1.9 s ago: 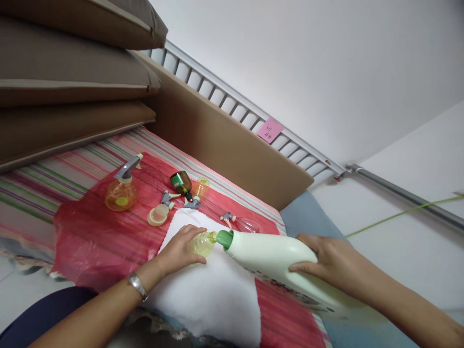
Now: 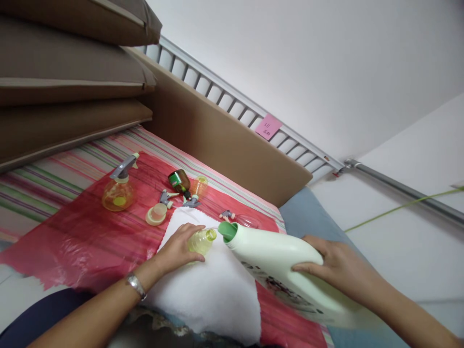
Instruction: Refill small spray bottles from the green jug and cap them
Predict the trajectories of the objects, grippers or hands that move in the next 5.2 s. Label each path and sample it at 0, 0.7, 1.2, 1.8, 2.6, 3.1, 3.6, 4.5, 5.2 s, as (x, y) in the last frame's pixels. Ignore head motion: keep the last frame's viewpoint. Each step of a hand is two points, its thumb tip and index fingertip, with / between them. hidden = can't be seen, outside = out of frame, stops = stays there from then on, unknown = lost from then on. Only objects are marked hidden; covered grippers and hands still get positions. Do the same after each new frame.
pale green detergent jug: (296, 274) (284, 260) (296, 254) (286, 257) (285, 257) (288, 260) (319, 318) (311, 300) (312, 295)
small yellow-green bottle: (202, 241) (205, 232) (238, 229) (208, 250) (213, 257) (214, 260) (213, 253) stops
left hand: (205, 260)/(205, 227) (211, 237)/(206, 213) (248, 233)/(236, 207) (213, 254)/(206, 231) (225, 253)/(219, 233) (222, 262)/(217, 242) stops
right hand: (293, 259)/(299, 257) (306, 271)/(306, 276) (307, 265)/(309, 274) (296, 266)/(297, 276) (296, 276)/(294, 273) (301, 266)/(297, 268) (324, 295)/(317, 283) (305, 285)/(308, 273) (303, 281)/(310, 270)

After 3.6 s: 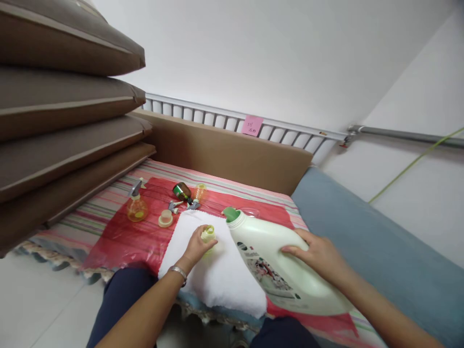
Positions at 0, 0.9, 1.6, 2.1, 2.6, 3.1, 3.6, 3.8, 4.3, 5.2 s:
pale green detergent jug: (284, 265) (275, 253) (272, 248) (270, 246) (270, 242) (270, 238) (271, 241) (271, 246) (276, 242) (291, 235)
right hand: (282, 245)/(286, 241) (271, 242)/(279, 235) (267, 239)/(277, 232) (266, 237)/(275, 229) (264, 236)/(274, 228) (265, 235)/(275, 226) (265, 235)/(274, 227) (266, 238)/(274, 231) (286, 230)/(292, 235) (279, 242)/(284, 246)

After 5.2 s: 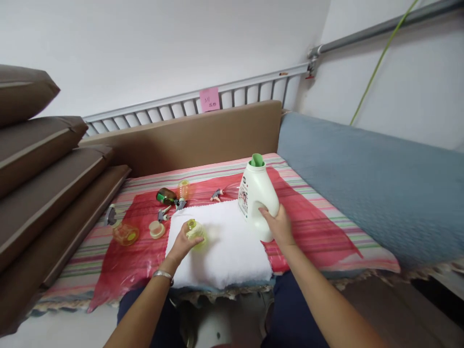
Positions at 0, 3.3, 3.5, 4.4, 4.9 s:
pale green detergent jug: (258, 200) (195, 212) stops
grey trigger spray head: (163, 214) (152, 202) (157, 179) (168, 205) (186, 216)
left hand: (202, 237)/(194, 221) (197, 249)/(192, 223) stops
right hand: (260, 209)/(269, 209) (150, 207)/(150, 196) (144, 184)/(153, 166) (156, 208)/(167, 183) (178, 219)/(188, 203)

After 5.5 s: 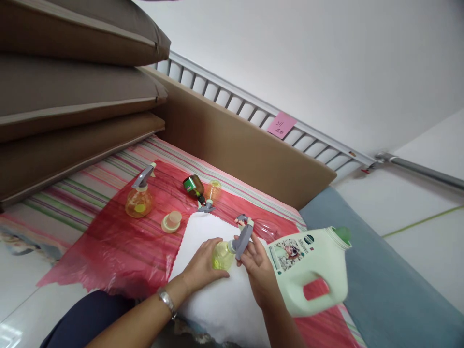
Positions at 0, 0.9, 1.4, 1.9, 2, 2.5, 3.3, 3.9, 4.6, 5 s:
grey trigger spray head: (243, 241) (243, 241) (245, 242) (243, 242) (243, 241) (243, 242) (241, 245) (237, 247) (234, 238) (234, 236)
left hand: (226, 276)/(224, 240) (227, 277)/(224, 241) (227, 276)/(224, 241) (227, 276)/(224, 241) (227, 275)/(223, 241) (227, 257)/(230, 238) (231, 255)/(231, 243) (233, 252)/(236, 241) (231, 259)/(231, 243) (229, 261)/(228, 239)
right hand: (243, 251)/(249, 229) (232, 250)/(233, 239) (230, 249)/(232, 233) (232, 251)/(231, 236) (230, 251)/(230, 238) (229, 250)/(229, 240) (229, 258)/(229, 243) (245, 250)/(240, 231) (230, 249)/(227, 236) (229, 250)/(229, 233)

